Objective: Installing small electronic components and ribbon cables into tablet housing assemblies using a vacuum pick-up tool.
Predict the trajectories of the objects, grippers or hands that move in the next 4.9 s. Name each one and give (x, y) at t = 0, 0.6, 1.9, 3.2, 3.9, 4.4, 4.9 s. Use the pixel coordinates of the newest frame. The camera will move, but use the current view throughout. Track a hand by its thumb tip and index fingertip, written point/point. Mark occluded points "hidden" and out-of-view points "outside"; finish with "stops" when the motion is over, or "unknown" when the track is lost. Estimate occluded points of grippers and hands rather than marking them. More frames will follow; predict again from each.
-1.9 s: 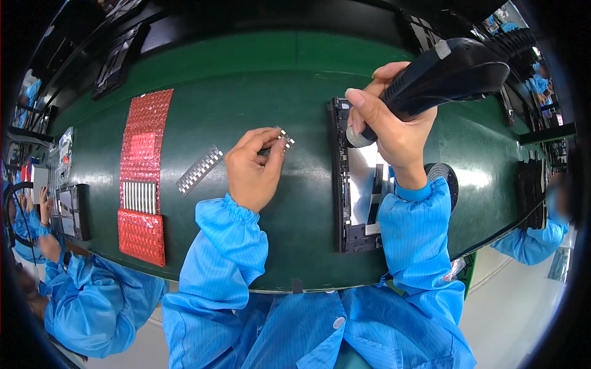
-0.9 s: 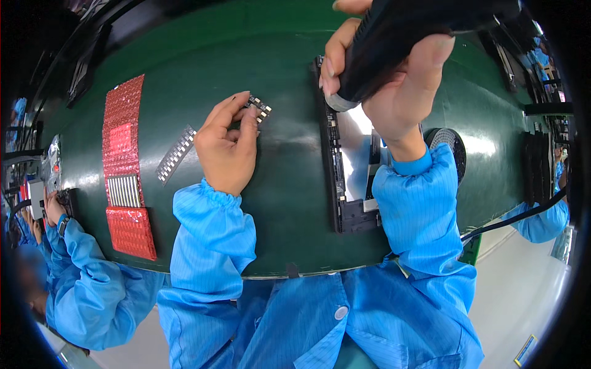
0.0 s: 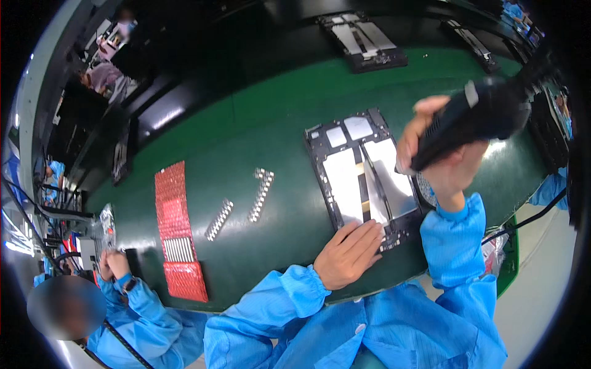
black corded electric screwdriver: (466, 120) (415, 169) (500, 124) (501, 131) (415, 113) (355, 112) (353, 115)
black tablet housing with silver panels: (365, 180) (247, 82) (198, 103) stops
black tablet housing with silver panels: (362, 42) (362, 42) (357, 162) (366, 190) stops
left hand: (375, 260)/(377, 237) (271, 112)/(270, 92) (341, 233)/(353, 211) (317, 208)/(316, 200) (328, 180)/(325, 173) (329, 179)/(325, 180) (329, 176)/(325, 178)
right hand: (491, 143)/(414, 102) (423, 193)/(399, 178) (516, 129)/(470, 116) (523, 144)/(474, 104) (472, 133)/(353, 108) (392, 135)/(309, 119) (389, 133)/(308, 121)

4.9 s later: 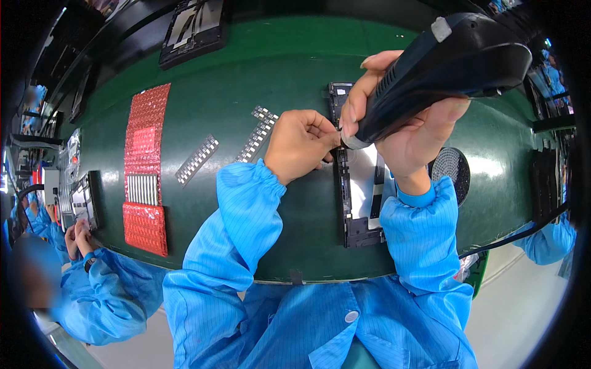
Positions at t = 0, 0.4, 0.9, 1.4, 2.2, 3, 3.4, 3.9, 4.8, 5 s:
black corded electric screwdriver: (434, 76) (439, 78) (441, 90) (527, 173) (517, 159) (470, 65) (429, 55) (424, 63) (515, 166) (515, 172)
long clear strip of small components: (258, 135) (258, 135) (258, 135) (258, 142) (267, 138) (273, 122) (275, 116) hidden hidden (265, 125)
left hand: (340, 136)/(334, 137) (343, 136)/(335, 137) (338, 140)/(331, 139) (274, 133)/(258, 118) (275, 134)/(269, 119) (301, 129)/(298, 124) (287, 116)/(287, 112) (291, 107)/(289, 100) (290, 117)/(307, 106) (346, 216)/(358, 197)
right hand: (480, 116)/(359, 61) (360, 117)/(350, 76) (340, 118)/(368, 69) (490, 152)/(509, 146) (482, 138)/(492, 137) (366, 83)/(395, 48) (332, 80)/(354, 54) (325, 91)/(349, 63) (475, 142)/(498, 128) (477, 150)/(501, 138)

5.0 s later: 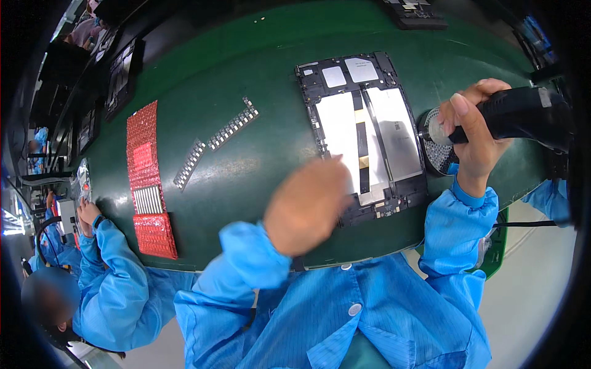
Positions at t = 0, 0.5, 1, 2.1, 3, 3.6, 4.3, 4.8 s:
black corded electric screwdriver: (508, 115) (501, 132) (450, 125) (437, 121) (515, 99) (505, 90) (525, 112) (506, 79)
black tablet housing with silver panels: (362, 138) (315, 29) (268, 2) (146, 59) stops
black tablet housing with silver panels: (413, 11) (413, 11) (413, 11) outside (367, 130) (369, 137) stops
left hand: (335, 196)/(342, 174) (316, 89)/(314, 63) (310, 41)/(308, 21) (316, 27)/outside (351, 224)/(354, 186) (341, 196)/(349, 191) (303, 142)/(297, 133) (324, 110)/(320, 108)
right hand: (458, 99)/(482, 79) (433, 128)/(460, 103) (400, 137)/(415, 116) (399, 144)/(405, 116) (473, 86)/(483, 83) (460, 81)/(473, 74) (483, 91)/(500, 82) (412, 75)/(442, 44)

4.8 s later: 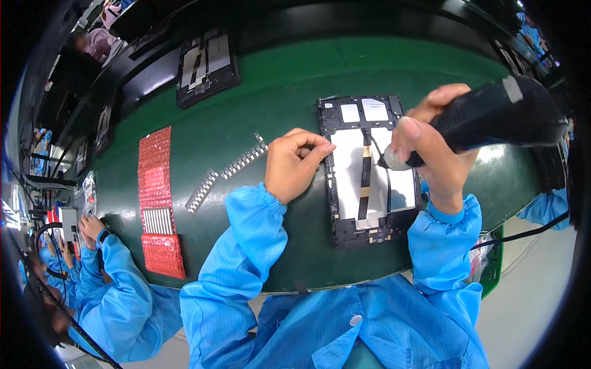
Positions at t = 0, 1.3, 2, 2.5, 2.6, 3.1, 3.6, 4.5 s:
black corded electric screwdriver: (485, 120) (394, 71) (381, 71) (378, 77) (372, 75) (370, 75) (516, 135) (490, 115)
long clear strip of small components: (244, 159) (244, 159) (244, 159) (244, 159) (244, 159) (244, 159) (241, 162) (260, 160)
left hand: (328, 147)/(325, 145) (332, 148)/(326, 147) (332, 146)/(325, 147) (330, 143)/(320, 148) (328, 141)/(319, 147) (328, 141)/(323, 144) (253, 163)/(242, 143) (272, 169)/(267, 146)
right hand: (404, 123)/(431, 94) (320, 105)/(335, 78) (305, 114)/(316, 88) (300, 123)/(310, 94) (299, 123)/(309, 95) (301, 125)/(312, 95) (476, 121)/(491, 111) (452, 108)/(463, 105)

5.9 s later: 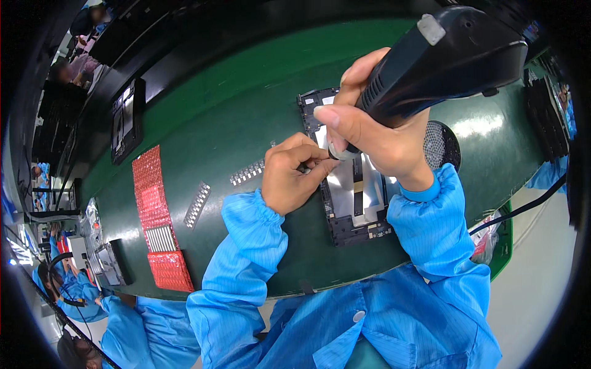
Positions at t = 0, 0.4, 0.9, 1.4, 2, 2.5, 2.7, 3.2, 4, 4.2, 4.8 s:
black corded electric screwdriver: (429, 72) (416, 61) (345, 43) (345, 41) (331, 44) (324, 48) (322, 51) (345, 54) (460, 97) (478, 114) (438, 144)
black tablet housing with silver panels: (351, 168) (351, 168) (351, 168) (351, 168) (351, 168) (351, 168) (351, 168) (351, 168) (351, 168) (359, 154) (269, 28)
left hand: (333, 165)/(327, 157) (308, 159)/(300, 159) (312, 163)/(300, 169) (315, 161)/(302, 168) (316, 161)/(301, 168) (316, 159)/(302, 169) (315, 159)/(302, 169) (316, 159)/(303, 167) (330, 198)/(329, 187) (365, 232)/(368, 211) (255, 81)/(252, 59)
right hand: (322, 114)/(348, 74) (316, 107)/(337, 67) (277, 91)/(290, 69) (281, 90)/(294, 68) (275, 104)/(282, 75) (369, 54)/(280, 63) (368, 58)/(281, 66) (394, 59)/(293, 63) (513, 118)/(413, 73) (522, 133)/(443, 85) (458, 165)/(397, 143)

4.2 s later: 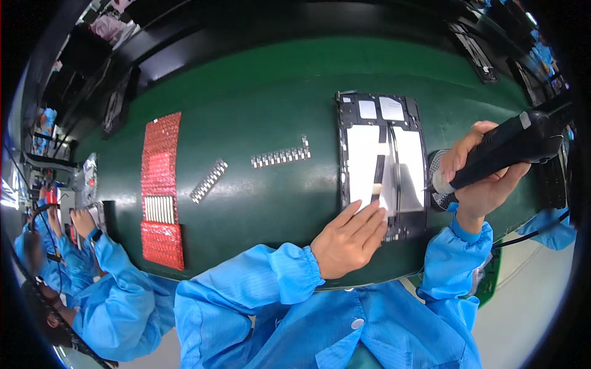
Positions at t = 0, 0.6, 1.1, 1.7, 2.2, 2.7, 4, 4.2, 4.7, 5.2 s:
black corded electric screwdriver: (499, 149) (461, 168) (464, 161) (468, 163) (449, 167) (420, 156) (420, 152) (435, 142) (522, 142) (510, 139)
black tablet housing with silver panels: (382, 166) (321, 28) (307, 24) stops
black tablet housing with silver panels: (476, 54) (476, 54) (476, 54) (476, 54) (476, 54) (476, 54) (433, 48) (411, 86) (402, 178) (406, 179)
long clear strip of small components: (281, 157) (281, 157) (292, 149) (279, 148) (267, 147) hidden hidden hidden (285, 142) (285, 142)
left hand: (372, 241)/(381, 221) (293, 75)/(294, 54) (301, 163)/(294, 141) (307, 159)/(308, 157) (301, 161)/(299, 153) (305, 132)/(308, 125) (385, 50)/(400, 43) (338, 117)/(358, 95) (330, 214)/(328, 171) (342, 158)/(343, 118)
right hand: (531, 172)/(474, 119) (477, 189)/(425, 161) (479, 170)/(426, 144) (488, 181)/(436, 145) (404, 206)/(425, 145) (408, 180)/(426, 162) (420, 192)/(420, 148) (428, 174)/(436, 143) (486, 130)/(494, 125) (470, 128)/(483, 121)

